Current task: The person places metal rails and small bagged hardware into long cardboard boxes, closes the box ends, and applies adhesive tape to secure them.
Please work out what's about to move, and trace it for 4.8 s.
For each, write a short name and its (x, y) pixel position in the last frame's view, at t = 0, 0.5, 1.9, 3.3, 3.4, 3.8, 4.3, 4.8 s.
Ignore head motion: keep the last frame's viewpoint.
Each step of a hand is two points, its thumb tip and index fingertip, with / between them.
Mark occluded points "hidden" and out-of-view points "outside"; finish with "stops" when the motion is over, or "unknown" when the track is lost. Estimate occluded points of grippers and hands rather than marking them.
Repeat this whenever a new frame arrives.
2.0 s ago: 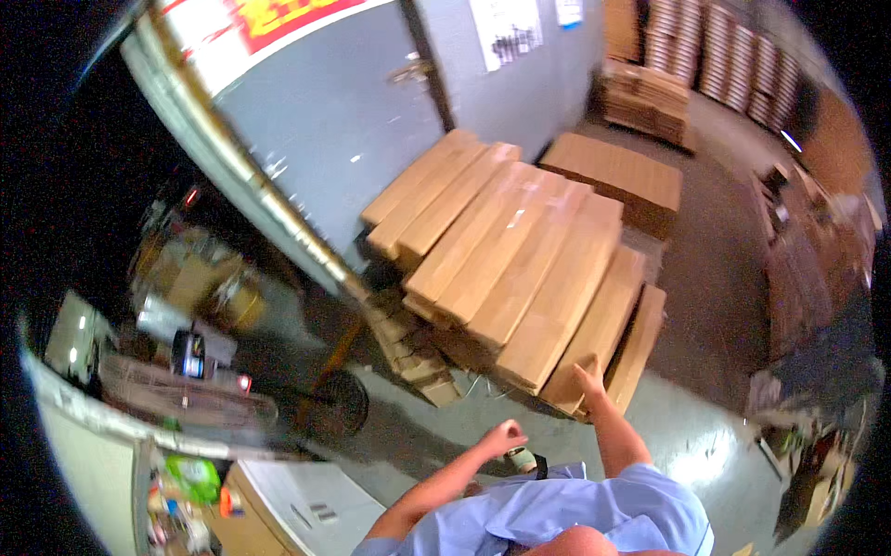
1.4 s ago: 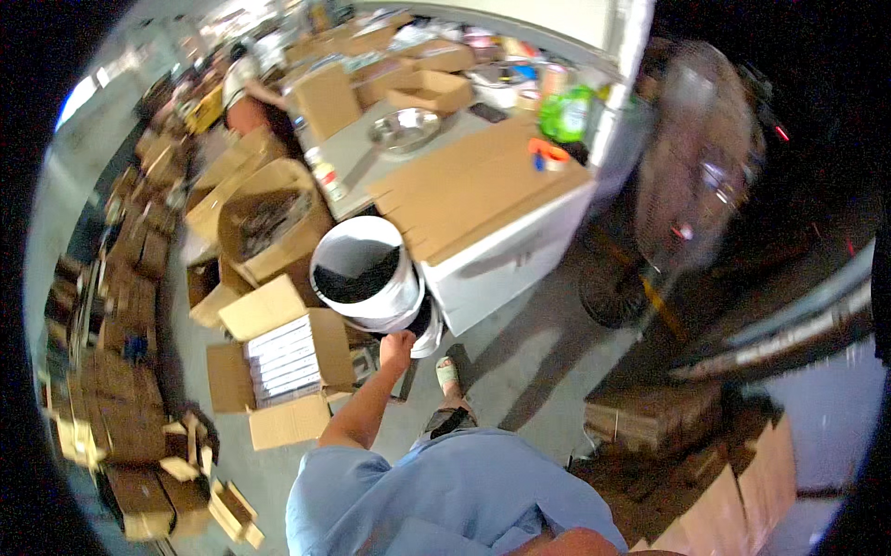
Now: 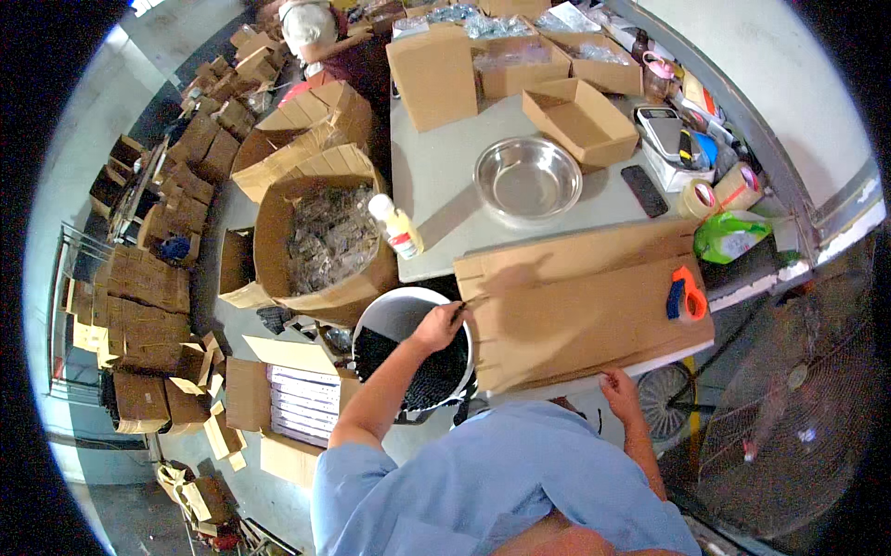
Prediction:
bunch of black metal rails: (462, 309) (556, 307) (570, 292) (588, 283) stops
orange and blue tape dispenser: (684, 296) (684, 296) (684, 296) (684, 296) (684, 296) (684, 296) (685, 296) (652, 230)
left hand: (466, 317)/(467, 309) (632, 296)/(627, 289) (333, 388)/(323, 395) (513, 317)/(517, 299) (501, 310)/(500, 290) (502, 318)/(485, 296) (511, 317)/(484, 291) (535, 242)/(530, 223)
right hand: (601, 382)/(606, 374) (648, 279)/(649, 269) (600, 319)/(615, 293) (616, 291)/(638, 264) (612, 292)/(632, 267) (608, 295)/(624, 272) (642, 307)/(653, 293) (649, 255)/(646, 251)

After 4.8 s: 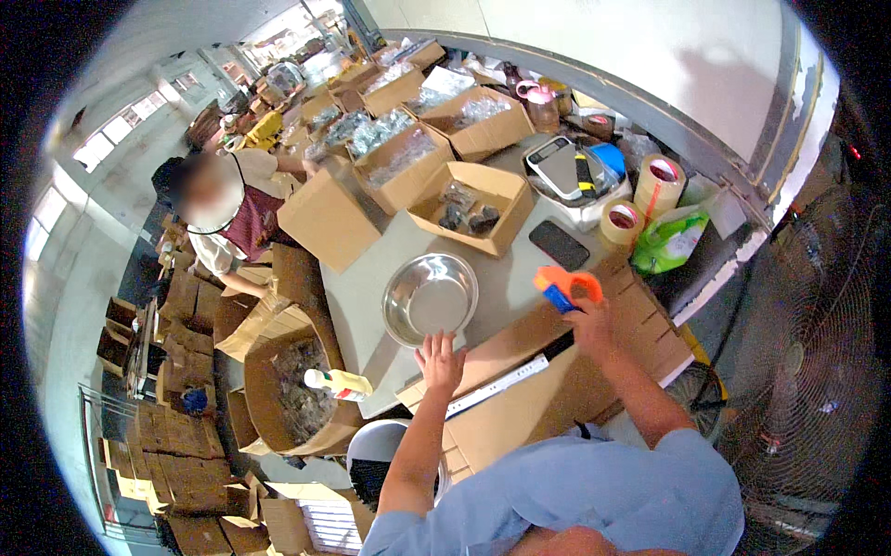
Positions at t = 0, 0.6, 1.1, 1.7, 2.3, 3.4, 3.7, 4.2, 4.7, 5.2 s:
orange and blue tape dispenser: (568, 289) (530, 276) stops
shallow cardboard tray: (471, 207) (468, 208) (458, 231) (453, 225) (450, 237) stops
clear bag of black parts: (469, 218) (469, 218) (469, 218) (463, 246) (484, 199) (575, 348) (575, 339) stops
clear bag of black round parts: hidden hidden hidden hidden (421, 250) (513, 419) (561, 403) (587, 378) (579, 375) (582, 385)
left hand: (460, 351)/(450, 336) (440, 361)/(423, 344) (443, 361)/(424, 346) (461, 280)/(454, 264) (441, 246)/(429, 230) (496, 433)/(487, 412) (559, 417)/(537, 383) (589, 385)/(571, 363) (576, 383)/(567, 362) (579, 388)/(563, 368)
right hand: (575, 316)/(572, 312) (491, 254)/(489, 239) (452, 295)/(449, 290) (472, 261)/(458, 236) (484, 227)/(482, 194) (592, 343)/(599, 328) (569, 382)/(566, 356) (592, 378)/(593, 355) (586, 378)/(579, 366) (583, 379)/(584, 371)

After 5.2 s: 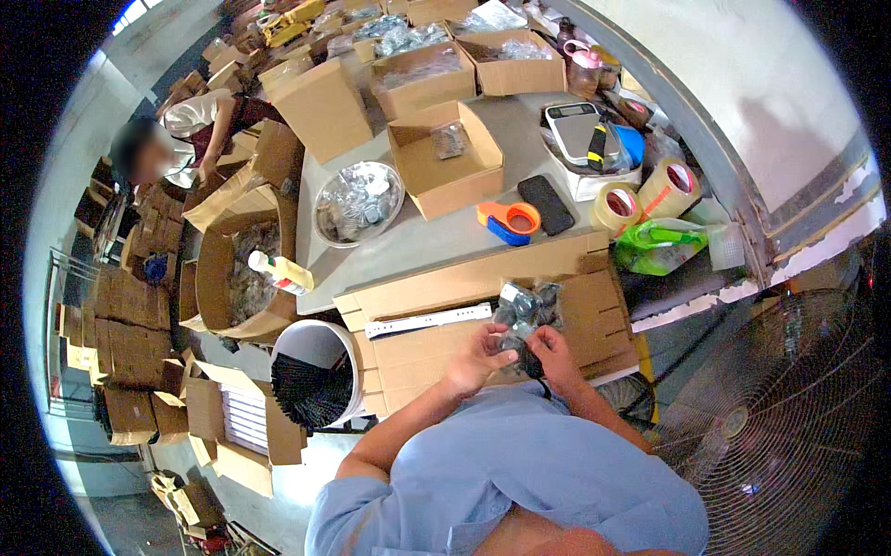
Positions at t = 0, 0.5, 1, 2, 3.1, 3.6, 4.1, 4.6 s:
steel bowl: (358, 203) (358, 203) (358, 203) (358, 203) (358, 203) (358, 203) (358, 209) (403, 274)
clear bag of black parts: (529, 303) (529, 303) (564, 303) (526, 296) stops
clear bag of black round parts: (518, 350) (514, 341) (528, 308) (517, 317) (517, 317) hidden hidden hidden
small bag of metal hardware: (450, 140) (450, 140) (450, 140) (459, 142) (483, 348) (494, 350) (509, 347) (448, 359)
bunch of bagged silver hardware: (358, 202) (358, 202) (358, 202) (358, 202) (358, 202) (358, 202) (362, 212) (402, 264)
bunch of black curved handles: hidden hidden hidden hidden hidden (291, 151) (356, 210) (383, 290)
left hand: (514, 352)/(506, 326) (522, 365)/(514, 333) (526, 340)/(537, 310) (463, 396)/(477, 365) (463, 390)/(483, 351) (491, 364)/(501, 341) (491, 372)/(498, 347) (430, 349)/(425, 324)
right hand: (522, 345)/(526, 337) (517, 350)/(522, 335) (573, 287)/(592, 281) (464, 160)/(460, 149) (451, 311)/(455, 299) (393, 224)/(398, 236) (405, 228)/(401, 225) (473, 302)/(469, 292)

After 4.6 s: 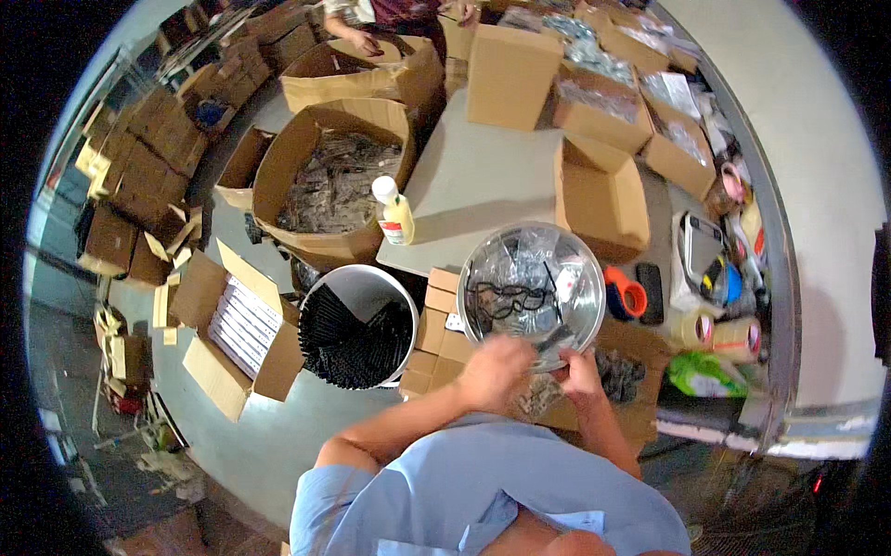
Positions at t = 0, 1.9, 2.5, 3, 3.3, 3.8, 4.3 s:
white drawer slide rail: (457, 322) (457, 322) (457, 322) (457, 322) (457, 322) (457, 322) (500, 341)
steel bowl: (532, 295) (654, 391) (532, 333) (576, 353) (563, 323) (515, 218) (506, 213)
bunch of bagged silver hardware: (535, 285) (656, 389) (536, 348) (513, 356) stops
bunch of black curved handles: (507, 299) hidden (628, 374) stops
left hand: (523, 378)/(532, 354) (509, 417)/(536, 399) (525, 397)/(544, 387) (526, 403)/(536, 391) (523, 398)/(529, 379) (514, 405)/(519, 392) (487, 394)/(486, 390)
right hand: (563, 348)/(563, 336) (629, 442)/(631, 435) (581, 367)/(587, 333) (619, 392)/(629, 357) (613, 361)/(621, 333) (546, 249)/(547, 244) (508, 324)/(511, 320)

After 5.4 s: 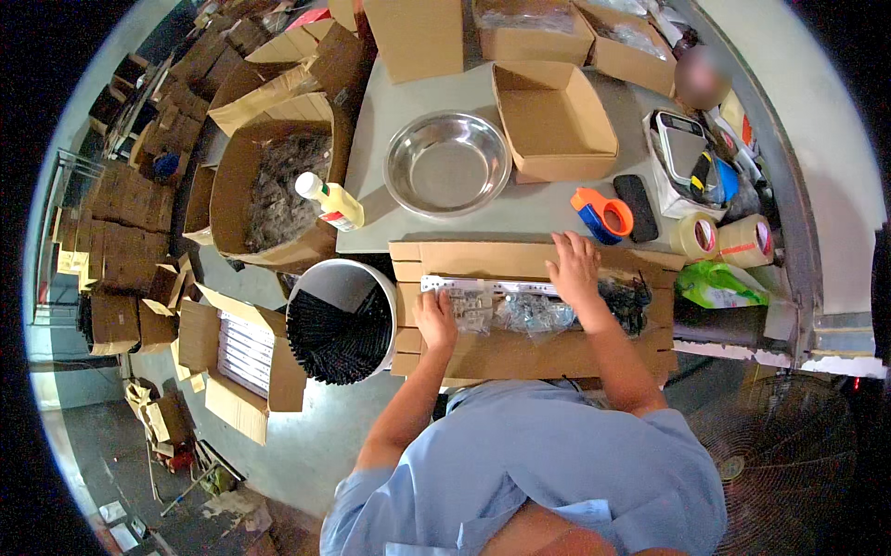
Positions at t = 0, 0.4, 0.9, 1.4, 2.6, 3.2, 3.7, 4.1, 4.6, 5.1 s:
long cardboard box blank: (532, 309) (536, 311) (543, 304) (545, 306) (549, 313) (540, 316) (548, 310) (551, 306) (541, 305) (528, 305)
orange and blue tape dispenser: (601, 215) (601, 215) (601, 215) (601, 215) (601, 215) (641, 301) (618, 373) (599, 401) (592, 407) (490, 310)
left hand: (444, 295)/(436, 294) (490, 352)/(485, 305) (478, 320)/(482, 266) (529, 340)/(539, 288) (599, 342)/(617, 310) (597, 337)/(608, 311) (600, 339)/(610, 310) (620, 326)/(628, 297) (540, 329)/(562, 298) (474, 330)/(482, 305)
right hand: (551, 265)/(556, 241) (562, 284)/(566, 251) (570, 342)/(577, 293) (556, 317)/(564, 280) (628, 252)/(627, 233) (644, 288)/(640, 271) (621, 365)/(622, 348) (602, 389)/(597, 383) (594, 396)/(596, 382) (492, 294)/(501, 277)

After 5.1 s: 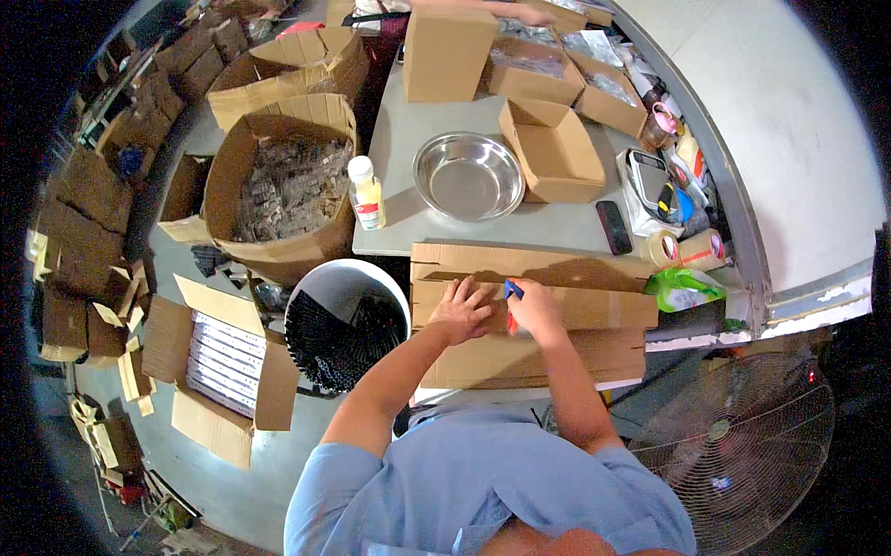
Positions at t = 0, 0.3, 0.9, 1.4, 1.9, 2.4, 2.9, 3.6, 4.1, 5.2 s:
long cardboard box blank: (532, 306) (527, 306) (535, 306) (522, 310) (497, 314) (493, 316) (502, 310) (525, 319) (516, 311) (527, 312)
orange and blue tape dispenser: (512, 304) (514, 342) (581, 299) (582, 322) (582, 322) (585, 318) (587, 313) (468, 344) (513, 341) (596, 318)
left hand: (485, 330)/(492, 306) (485, 331)/(489, 306) (521, 326)/(531, 287) (453, 341)/(421, 336) (453, 317)/(430, 322) (456, 311)/(454, 314) (455, 305)/(446, 302) (417, 314)/(435, 306) (427, 313)/(441, 316) (469, 311)/(439, 305)
right hand: (511, 291)/(516, 277) (514, 338)/(513, 322) (560, 321)/(562, 298) (493, 303)/(478, 274) (444, 312)/(433, 308) (418, 296)/(427, 299) (572, 314)/(565, 304) (487, 327)/(481, 301) (532, 331)/(516, 308) (607, 319)/(588, 306)

